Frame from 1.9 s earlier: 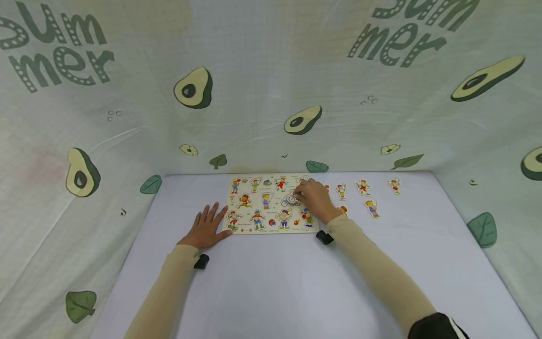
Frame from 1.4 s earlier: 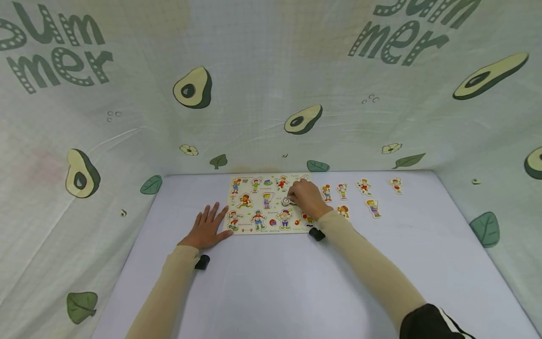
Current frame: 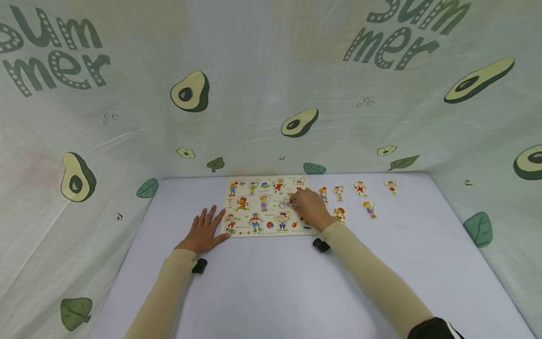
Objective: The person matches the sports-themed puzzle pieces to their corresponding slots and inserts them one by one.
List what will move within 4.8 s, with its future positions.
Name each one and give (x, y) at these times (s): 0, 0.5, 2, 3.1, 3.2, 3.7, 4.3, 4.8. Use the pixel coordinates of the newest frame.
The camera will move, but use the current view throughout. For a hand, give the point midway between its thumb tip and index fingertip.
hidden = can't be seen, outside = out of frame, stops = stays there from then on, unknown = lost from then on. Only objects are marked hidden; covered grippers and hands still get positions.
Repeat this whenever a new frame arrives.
purple-clad athlete puzzle piece: (369, 209) hidden (369, 208) (364, 207) (362, 206) (338, 205) (318, 204) (305, 202)
right hand: (293, 206) (338, 206) (374, 211) (368, 209) (365, 207) (341, 207) (320, 205) (306, 204)

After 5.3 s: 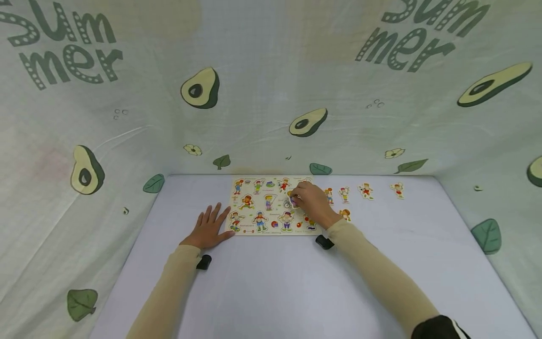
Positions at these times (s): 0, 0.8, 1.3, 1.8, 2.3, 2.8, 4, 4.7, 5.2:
purple-clad athlete puzzle piece: (294, 200) (271, 201) stops
right hand: (293, 200) (270, 199) (267, 201) (267, 202) (270, 206) (304, 206) (349, 224) stops

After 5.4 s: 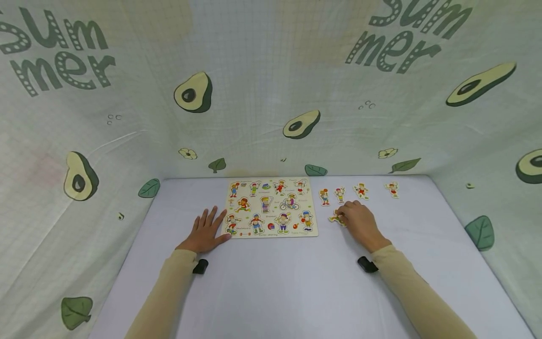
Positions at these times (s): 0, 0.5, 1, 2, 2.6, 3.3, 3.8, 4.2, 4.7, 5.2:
runner puzzle piece: (338, 218) (329, 214) (317, 211) (266, 206) (243, 206) stops
right hand: (342, 219) (335, 215) (320, 213) (266, 206) (243, 206) (240, 207) (239, 207) (240, 207) (246, 210) (290, 202)

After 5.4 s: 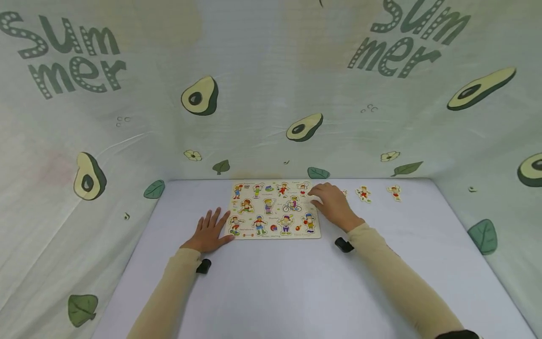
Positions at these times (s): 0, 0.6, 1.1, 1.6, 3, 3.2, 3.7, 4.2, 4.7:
small athlete puzzle piece with red shorts: (395, 193) (395, 193) (395, 193) (395, 193) (392, 191) (388, 190) (367, 184) (341, 180) (316, 183)
right hand: (312, 200) (362, 201) (387, 200) (398, 197) (400, 192) (396, 190) (372, 185) (345, 182) (318, 184)

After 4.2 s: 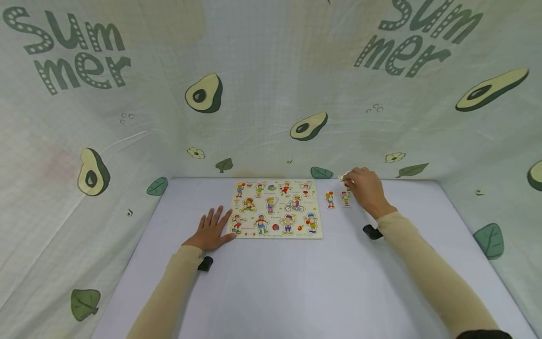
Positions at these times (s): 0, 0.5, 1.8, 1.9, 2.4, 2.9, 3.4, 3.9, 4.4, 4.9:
small athlete puzzle piece with red shorts: (345, 181) (320, 183) (305, 188) stops
right hand: (349, 183) (322, 184) (305, 187) (305, 188) (306, 189) (326, 190) (363, 193) (375, 195) stops

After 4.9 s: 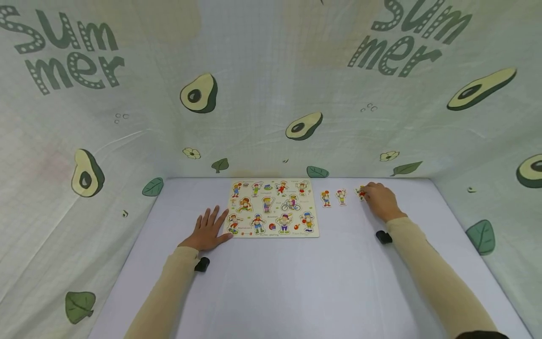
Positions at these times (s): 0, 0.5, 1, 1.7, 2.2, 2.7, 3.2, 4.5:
red-clad soccer player puzzle piece: (362, 193) (361, 193) (360, 193) (340, 193) (318, 193) (301, 188) (288, 186) (280, 188)
right hand: (368, 194) (366, 193) (368, 192) (344, 190) (320, 189) (302, 185) (289, 184) (282, 186)

